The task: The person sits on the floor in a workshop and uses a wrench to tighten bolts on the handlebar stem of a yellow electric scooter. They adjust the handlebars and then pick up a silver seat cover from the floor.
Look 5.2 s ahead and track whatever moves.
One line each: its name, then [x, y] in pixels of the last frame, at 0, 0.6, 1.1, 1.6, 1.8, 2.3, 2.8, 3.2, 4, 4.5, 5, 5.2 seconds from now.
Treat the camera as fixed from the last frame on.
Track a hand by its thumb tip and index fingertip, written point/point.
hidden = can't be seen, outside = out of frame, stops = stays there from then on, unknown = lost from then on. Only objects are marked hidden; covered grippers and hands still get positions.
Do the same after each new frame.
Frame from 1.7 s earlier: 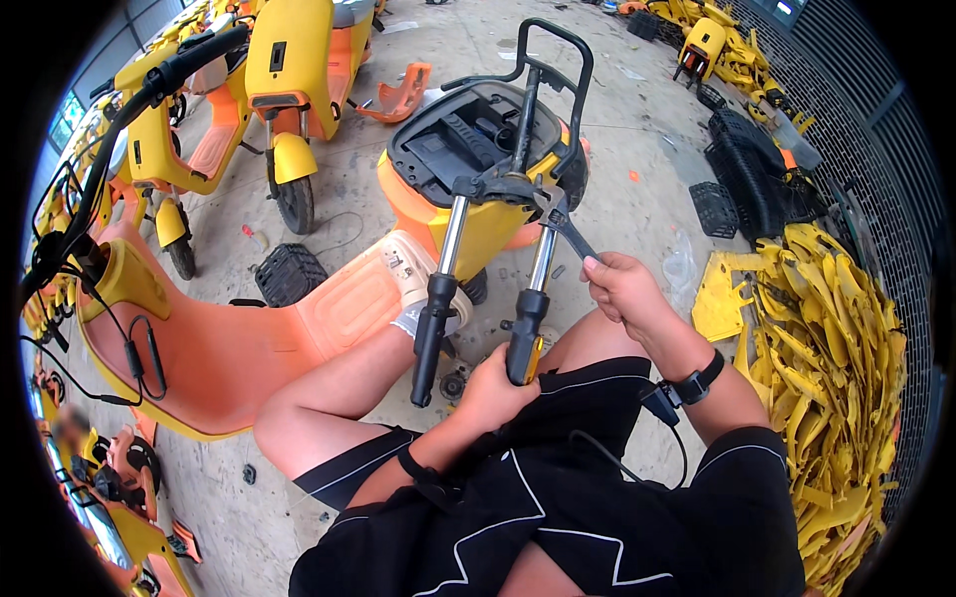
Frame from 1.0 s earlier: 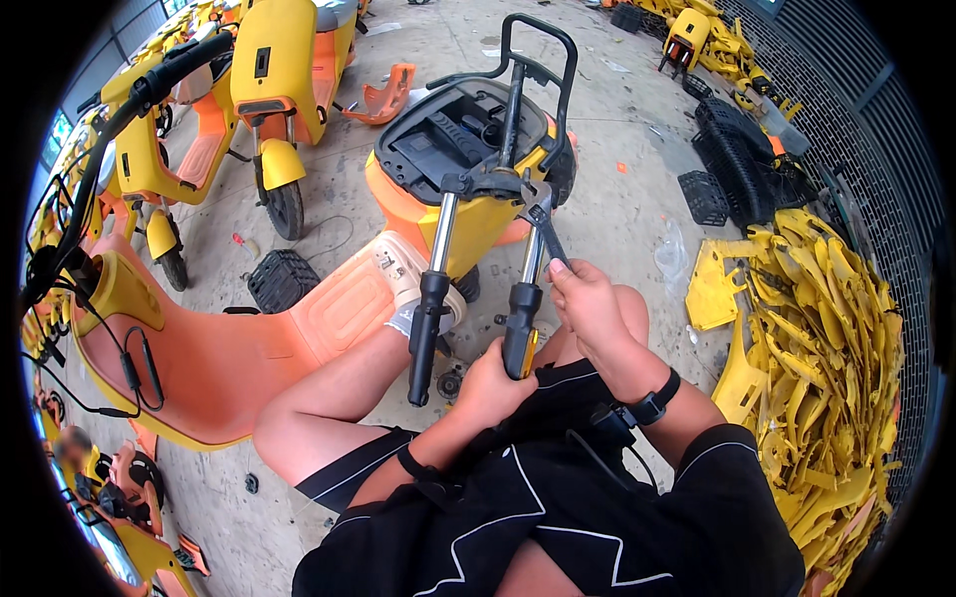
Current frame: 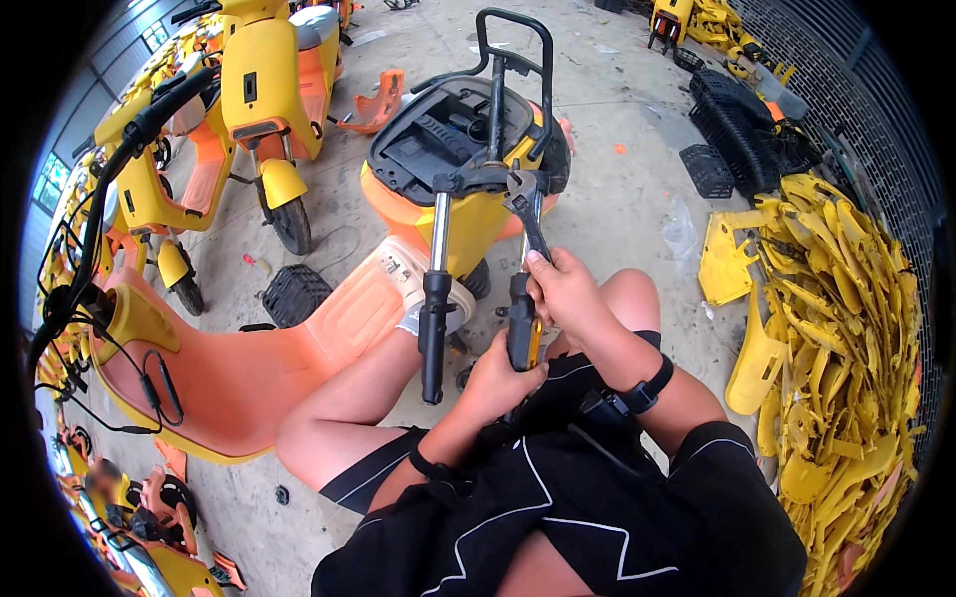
adjustable wrench: [532, 228] [565, 204] [500, 268] [498, 268] [488, 214] [496, 165] [496, 147] [503, 184] [403, 217] [387, 162] [470, 141] [460, 163]
left hand: [545, 368]/[518, 333] [504, 346]/[487, 319] [460, 225]/[448, 207] [447, 241]/[447, 226] [442, 181]/[442, 170] [450, 156]/[446, 153] [453, 164]/[447, 161] [452, 163]/[451, 159] [366, 253]/[377, 257] [354, 143]/[359, 149] [500, 107]/[495, 81] [540, 171]/[556, 146]
right hand: [532, 253]/[528, 272] [580, 227]/[573, 249] [517, 296]/[522, 313] [526, 286]/[527, 307] [511, 234]/[517, 251] [519, 166]/[530, 174] [520, 141]/[519, 128] [527, 216]/[531, 204] [372, 260]/[372, 265] [607, 255]/[594, 257] [670, 275]/[662, 272] [652, 269]/[644, 268]

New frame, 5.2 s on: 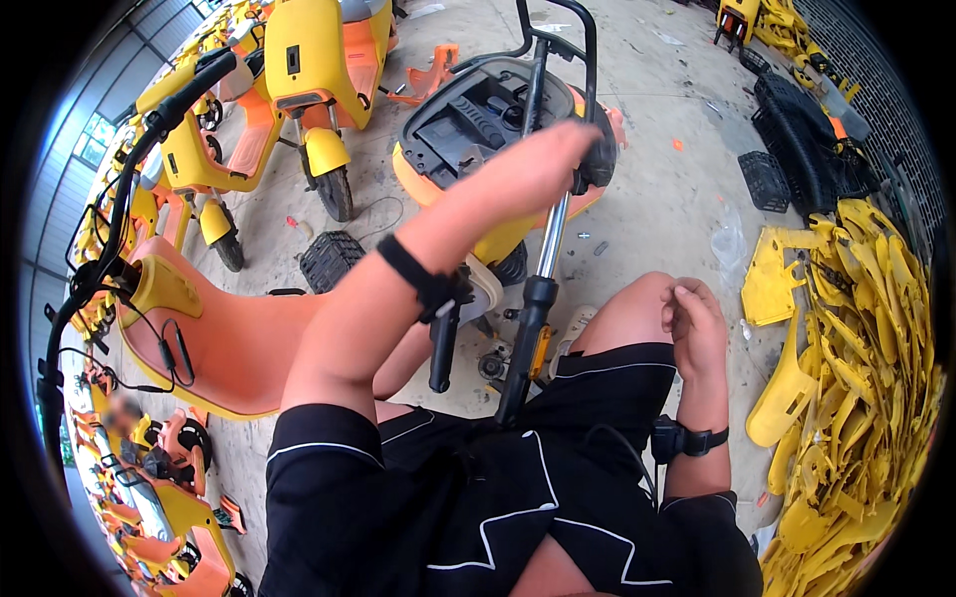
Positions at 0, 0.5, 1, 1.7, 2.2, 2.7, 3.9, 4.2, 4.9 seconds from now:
adjustable wrench: [490, 150] [450, 221] [414, 194] [519, 144] [470, 199] [418, 182] [464, 218] [442, 225] [418, 211]
scooter front fork assembly: [550, 239] [550, 239] [516, 178] [529, 178] [518, 176] stops
left hand: [570, 168]/[590, 141] [457, 276]/[457, 255] [378, 211]/[384, 200] [562, 105]/[565, 70] [479, 259]/[495, 239] [376, 201]/[390, 190] [469, 304]/[457, 258] [435, 293]/[416, 252] [396, 252]/[367, 219]
right hand: [682, 288]/[674, 285] [616, 270]/[609, 270] [536, 206]/[563, 156] [546, 209]/[574, 160] [542, 206]/[568, 154] stops

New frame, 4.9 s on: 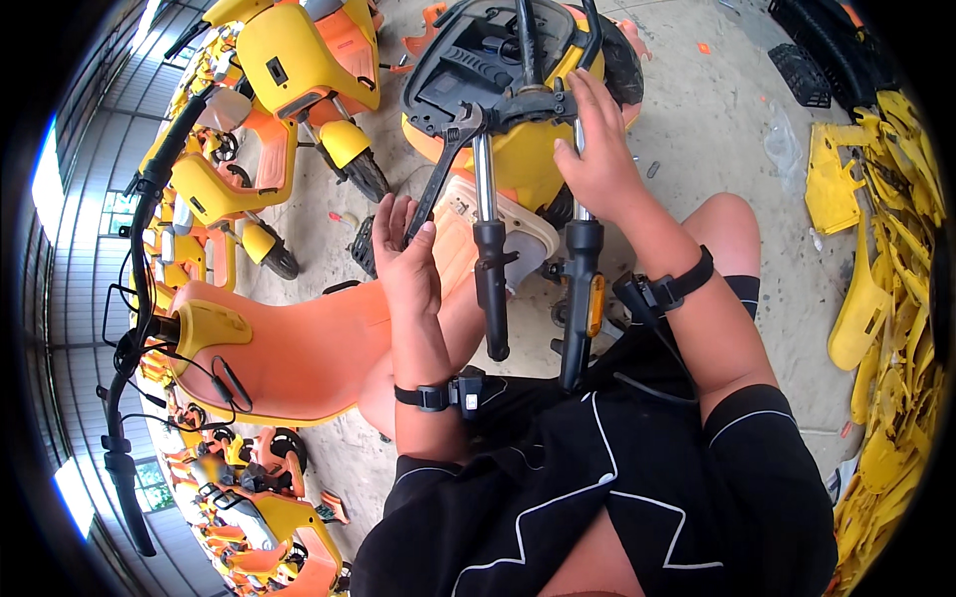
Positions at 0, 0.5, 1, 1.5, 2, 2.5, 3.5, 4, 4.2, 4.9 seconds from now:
adjustable wrench: [438, 176] [421, 161] [448, 80] [507, 124] [458, 184] [431, 121] [479, 188] [430, 175] [429, 129] [517, 103]
left hand: [425, 225]/[388, 199] [383, 188]/[376, 175] [441, 20]/[438, 24] [598, 156]/[603, 118] [467, 226]/[452, 206] [392, 112]/[390, 112] [513, 255]/[471, 222] [394, 220]/[405, 201] [371, 137]/[379, 127] [638, 60]/[609, 62]
right hand: [566, 141]/[575, 78] [562, 142]/[576, 79] [562, 143]/[576, 80] [550, 148]/[565, 83] [560, 146]/[573, 82] [563, 149]/[582, 80] [570, 146]/[602, 92] [571, 147]/[603, 92] [572, 149]/[602, 97] [557, 155]/[584, 101]

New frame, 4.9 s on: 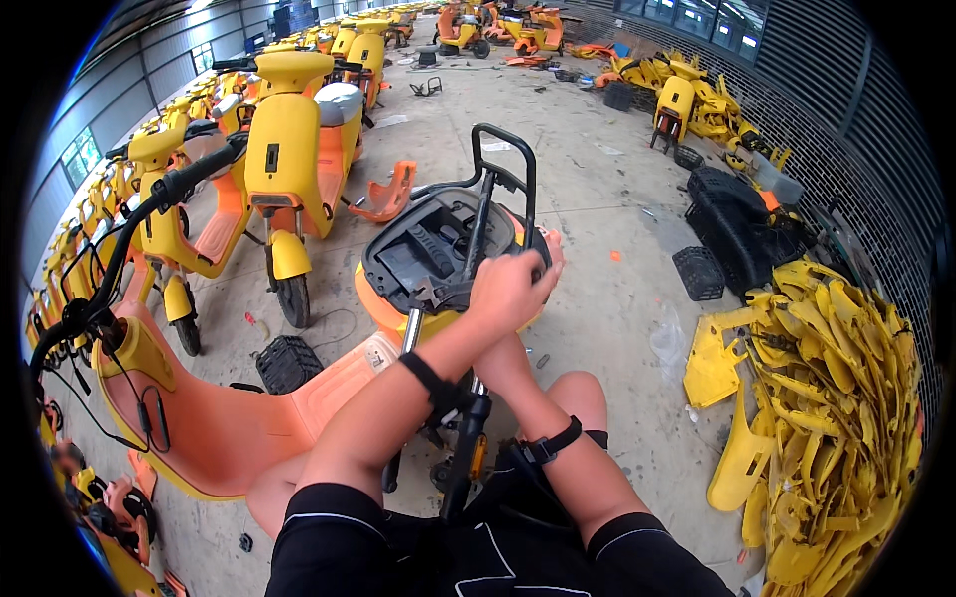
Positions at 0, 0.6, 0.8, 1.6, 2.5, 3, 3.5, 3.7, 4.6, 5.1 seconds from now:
adjustable wrench: [457, 293] [401, 342] [375, 335] hidden [317, 410] [338, 414] [337, 356] [364, 309] [458, 336] [553, 293]
scooter front fork assembly: [459, 304] [458, 305] [458, 305] [486, 308] [464, 304] [469, 300] [468, 301] [461, 302] [455, 295] [465, 301]
left hand: [551, 279]/[531, 276] [393, 404]/[396, 380] [336, 367]/[343, 354] [506, 198]/[500, 201] [258, 390]/[266, 389] [279, 395]/[286, 395] [267, 351]/[278, 349] [294, 306]/[306, 303] [435, 360]/[448, 343] [419, 394]/[419, 384]
right hand: [472, 339]/[503, 301] [480, 334]/[516, 297] [479, 334]/[515, 298] [479, 340]/[513, 302] [483, 332]/[516, 296] [489, 326]/[521, 290] [493, 314]/[529, 279] [486, 315]/[498, 288] [464, 308]/[459, 301] [566, 320]/[548, 283]

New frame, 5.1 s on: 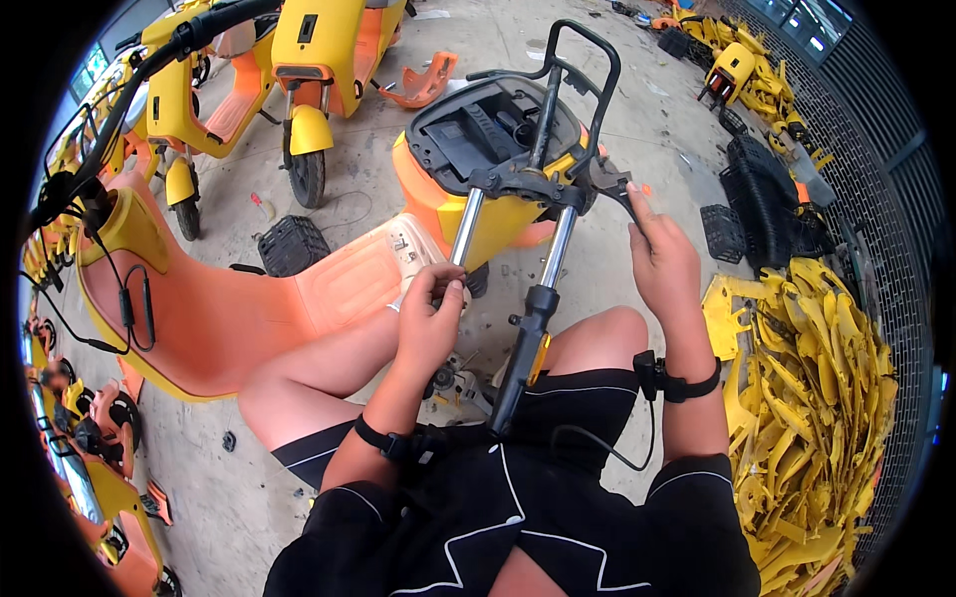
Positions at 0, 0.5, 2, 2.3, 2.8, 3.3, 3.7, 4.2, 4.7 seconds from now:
adjustable wrench: [627, 201] [621, 193] [592, 208] [604, 222] [542, 294] [523, 303] [532, 252] [533, 175] [532, 166]
left hand: [456, 284]/[457, 272] [469, 277]/[470, 266] [546, 334]/[528, 329] [536, 330]/[513, 309] [524, 271]/[504, 231] [480, 261]/[476, 255] [491, 230]/[481, 220] [431, 252]/[425, 240] [421, 261]/[419, 249]
right hand: [633, 234]/[626, 189] [639, 234]/[627, 187] [616, 248]/[601, 203] [607, 253]/[605, 211] [547, 317]/[534, 276] [525, 332]/[517, 292] [544, 273]/[545, 252] [546, 177]/[544, 175] [551, 168]/[548, 162]

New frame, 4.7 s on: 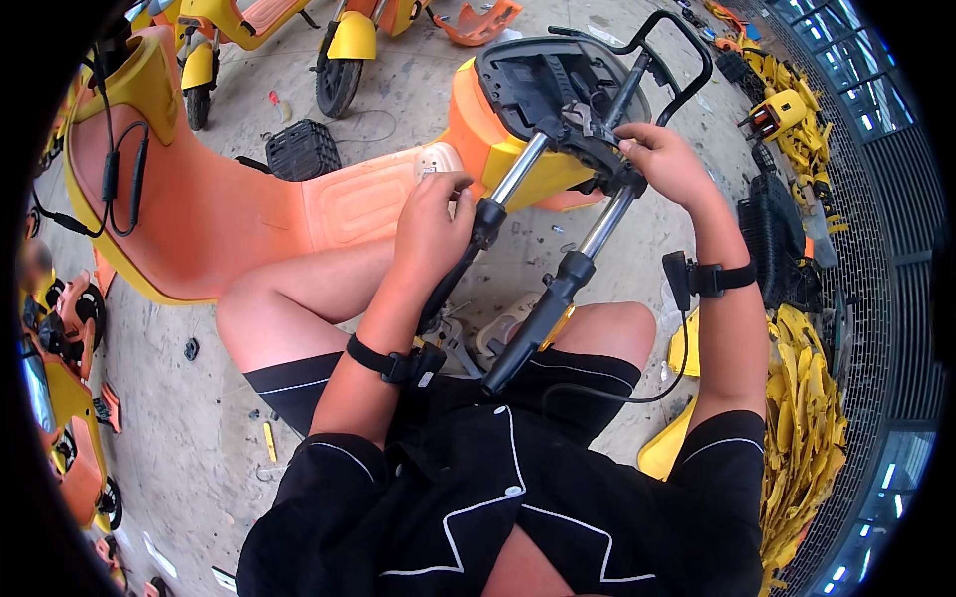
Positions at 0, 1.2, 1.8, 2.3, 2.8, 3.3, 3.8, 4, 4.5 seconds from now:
adjustable wrench: [603, 134] [611, 123] [618, 161] [566, 180] [493, 151] [461, 111] [460, 112] [464, 106] [491, 82]
left hand: [467, 194]/[466, 181] [443, 200]/[443, 188] [467, 259]/[456, 238] [459, 235]/[442, 206] [448, 174]/[451, 163] [422, 100]/[423, 101] [415, 87]/[427, 89] [421, 75]/[430, 76] [485, 31]/[488, 36]
right hand: [625, 143]/[619, 136] [623, 117]/[613, 112] [646, 193]/[651, 164] [554, 247]/[559, 203] [499, 202]/[499, 181] [578, 215]/[600, 202] [571, 209]/[591, 197] stops

